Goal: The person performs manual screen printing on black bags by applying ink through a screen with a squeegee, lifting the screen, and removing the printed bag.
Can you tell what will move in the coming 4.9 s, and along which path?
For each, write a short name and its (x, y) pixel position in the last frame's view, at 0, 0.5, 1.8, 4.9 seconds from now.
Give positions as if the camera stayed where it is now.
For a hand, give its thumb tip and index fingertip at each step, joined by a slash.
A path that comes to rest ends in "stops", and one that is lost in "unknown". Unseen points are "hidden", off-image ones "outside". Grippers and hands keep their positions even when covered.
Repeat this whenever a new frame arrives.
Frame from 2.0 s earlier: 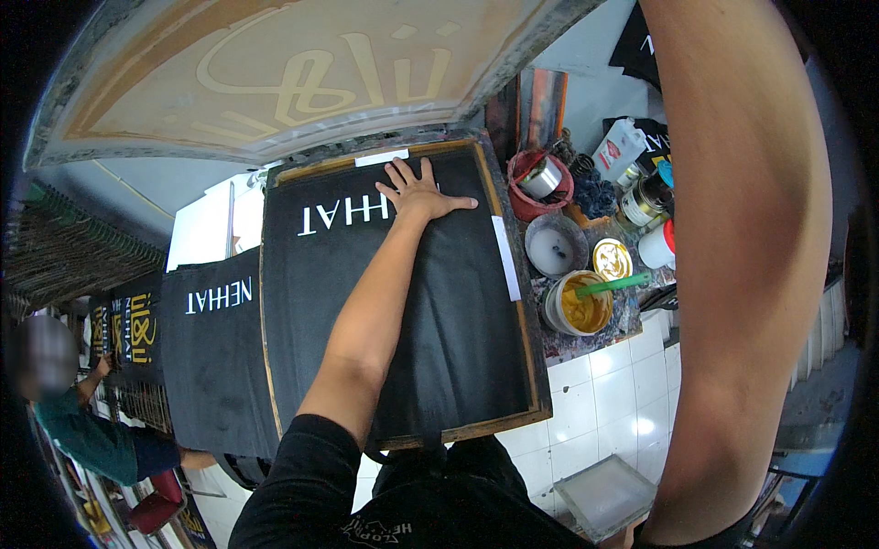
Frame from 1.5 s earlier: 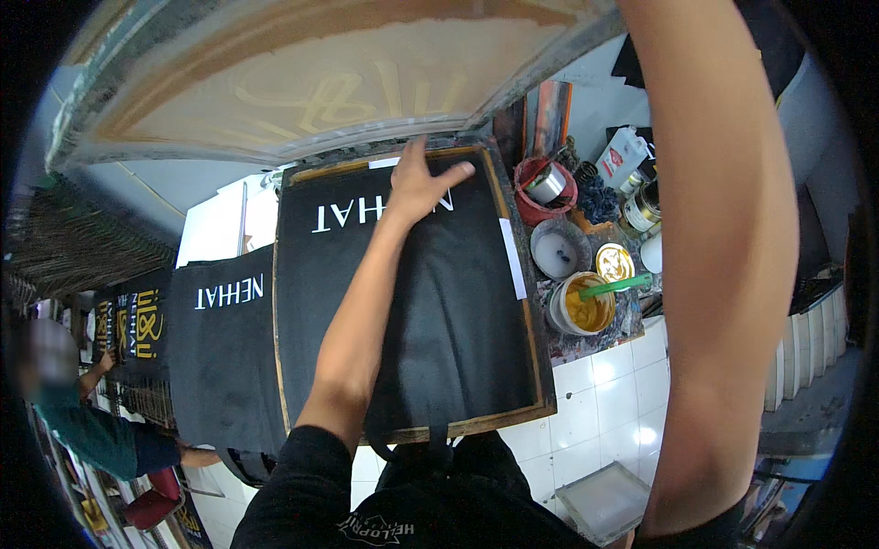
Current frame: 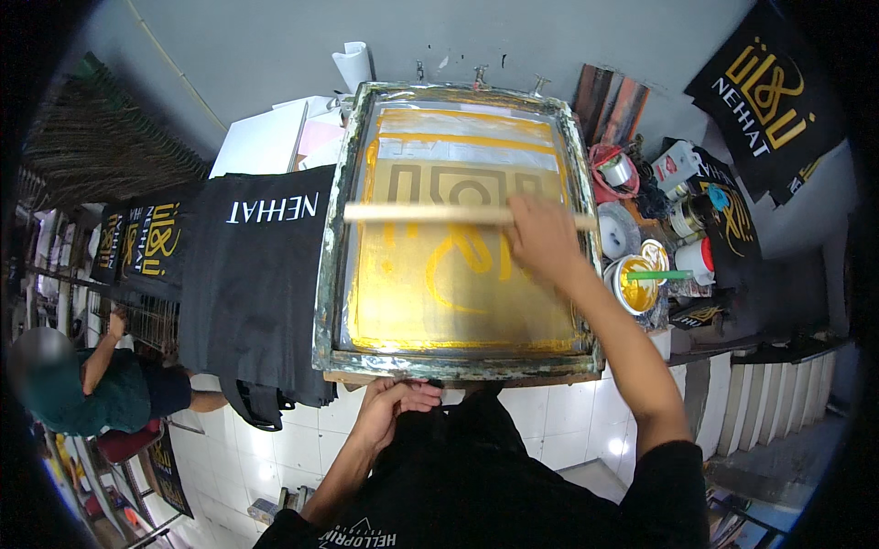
wooden squeegee: (467, 215) (460, 123) (463, 343) hidden
black NEHHAT tote bag: (255, 281) (255, 281) (255, 281) (460, 254)
left hand: (413, 386)/(424, 379) (416, 325)/(426, 315) (380, 362)/(366, 321) (555, 184)/(513, 130)
right hand: (510, 227)/(514, 208) (499, 139)/(519, 118) (524, 351)/(535, 336) unknown

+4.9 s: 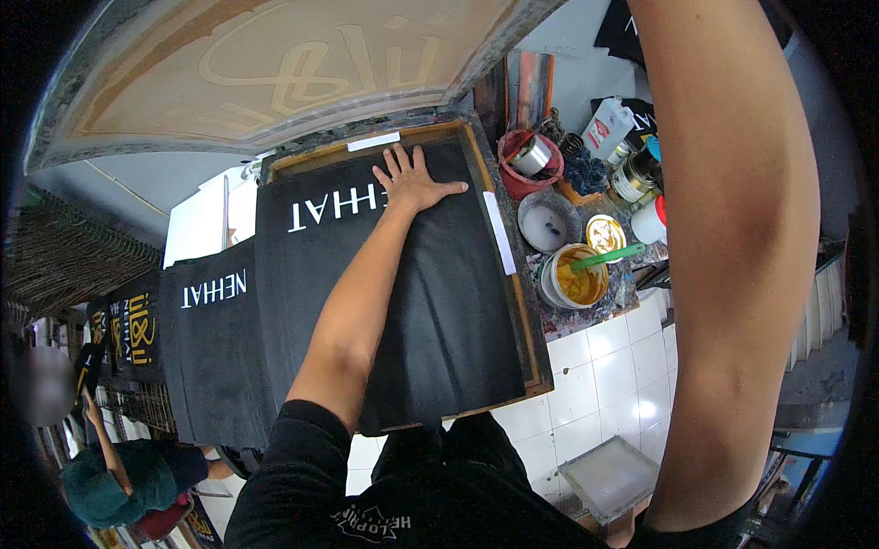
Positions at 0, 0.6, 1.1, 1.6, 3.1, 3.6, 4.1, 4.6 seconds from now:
screen printing frame: hidden hidden (293, 120) (376, 266) (378, 269) (378, 269) (378, 269) (358, 265)
wooden squeegee: hidden hidden (82, 69) (374, 386) (350, 188) (366, 282) (384, 383) (350, 392)
left hand: (467, 192)/(414, 148) (470, 182)/(413, 141) (341, 165)/(357, 138) (359, 425)/(375, 421) (295, 216)/(286, 202) (303, 307)/(293, 293) (318, 409)/(309, 389) (275, 432)/(168, 406)

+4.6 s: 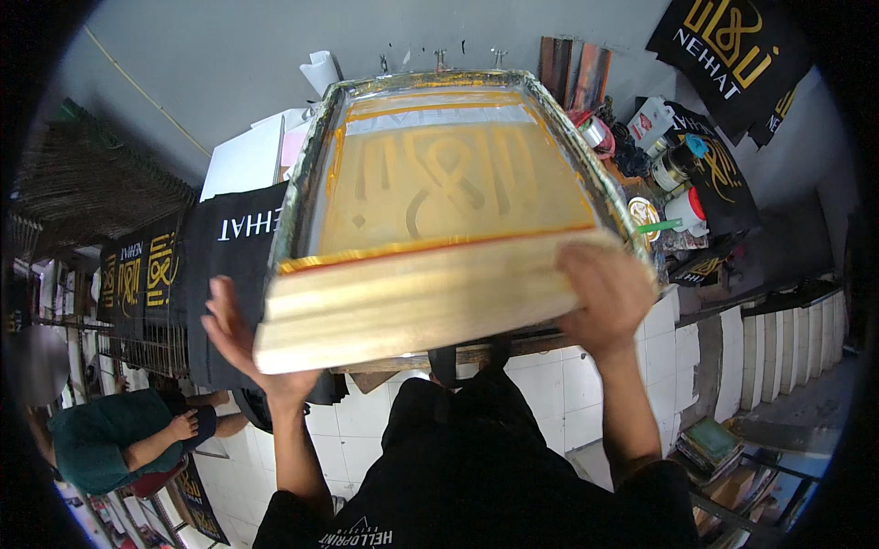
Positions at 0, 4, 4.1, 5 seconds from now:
wooden squeegee: (446, 299) (453, 226) (454, 245) (455, 287)
left hand: (340, 351)/(213, 312) (400, 342)/(414, 340) (407, 349)/(421, 351) (420, 368)/(431, 358)
right hand: (567, 286)/(564, 260) (557, 248)/(558, 216) (549, 265)/(548, 234) (514, 292)/(505, 278)

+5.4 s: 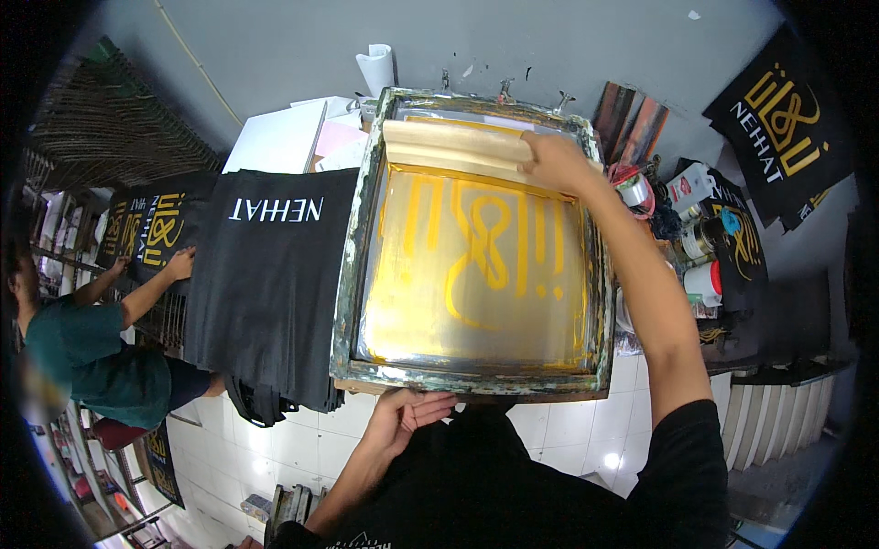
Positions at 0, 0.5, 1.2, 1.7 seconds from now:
wooden squeegee: (481, 148) (490, 145) (484, 245) (473, 361)
left hand: (419, 393)/(440, 386) (428, 157)/(425, 126) (413, 250)/(408, 231) (388, 373)/(392, 348)
right hand: (525, 167)/(526, 146) (507, 169)/(538, 155) (511, 264)/(546, 249) (528, 374)/(537, 358)

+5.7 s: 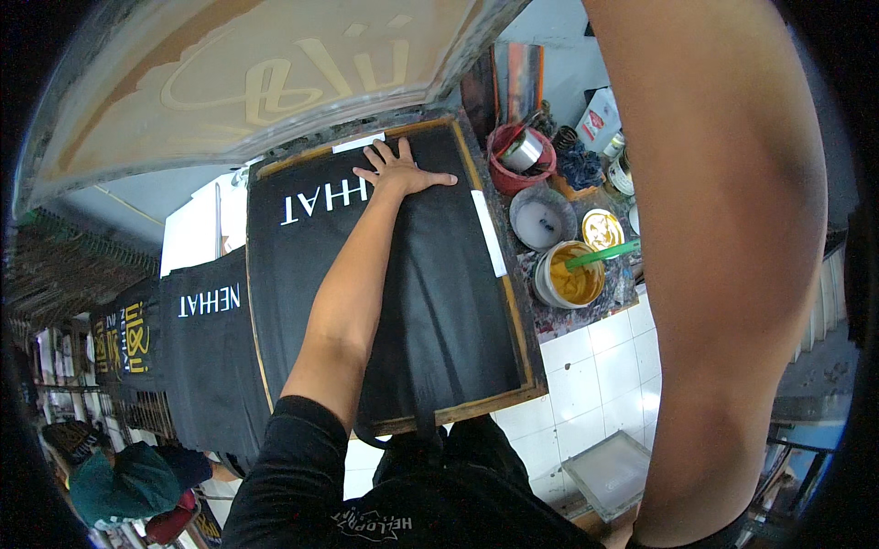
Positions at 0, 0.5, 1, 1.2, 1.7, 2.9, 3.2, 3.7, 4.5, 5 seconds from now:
screen printing frame: hidden hidden (367, 261) (371, 258) (374, 262) (359, 277) (357, 275) (367, 276) stops
wooden squeegee: hidden hidden (371, 378) (366, 352) (371, 343) (329, 146) (325, 167) (323, 223) (347, 139) (381, 168)
left hand: (456, 183)/(400, 140) (383, 182)/(377, 146) (349, 429)/(366, 426) (354, 428)/(369, 419) (358, 435)/(373, 423) (250, 398)/(253, 384) (246, 405)/(252, 388) (248, 401)/(252, 387) (251, 399)/(255, 387) (263, 392)/(257, 378)

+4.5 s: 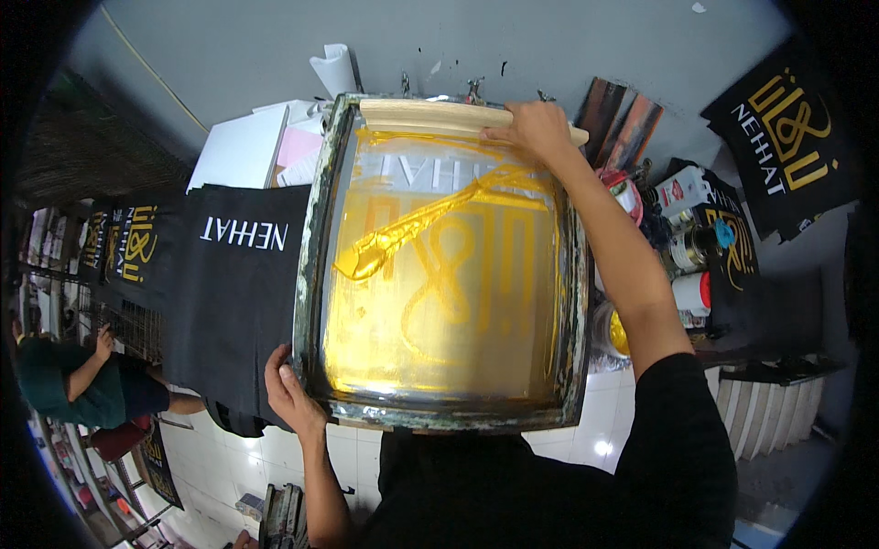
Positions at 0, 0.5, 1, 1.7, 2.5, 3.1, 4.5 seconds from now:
screen printing frame: (446, 261) (446, 261) (446, 261) (446, 261) (446, 261) (446, 261) (422, 246)
wooden squeegee: (467, 119) (501, 166) (532, 258) (473, 153) (461, 152) (449, 228) (450, 165)
left hand: (282, 365)/(284, 348) (302, 362)/(293, 341) (310, 365)/(291, 337) (291, 364)/(281, 334) (384, 160)/(379, 140) (372, 233)/(365, 216) (269, 325)/(187, 271)
right hand: (480, 140)/(512, 121) (504, 198)/(546, 198) (531, 310)/(566, 325) (516, 217)/(539, 207) (482, 173)/(512, 154) (474, 251)/(515, 229) (663, 283)/(708, 250)

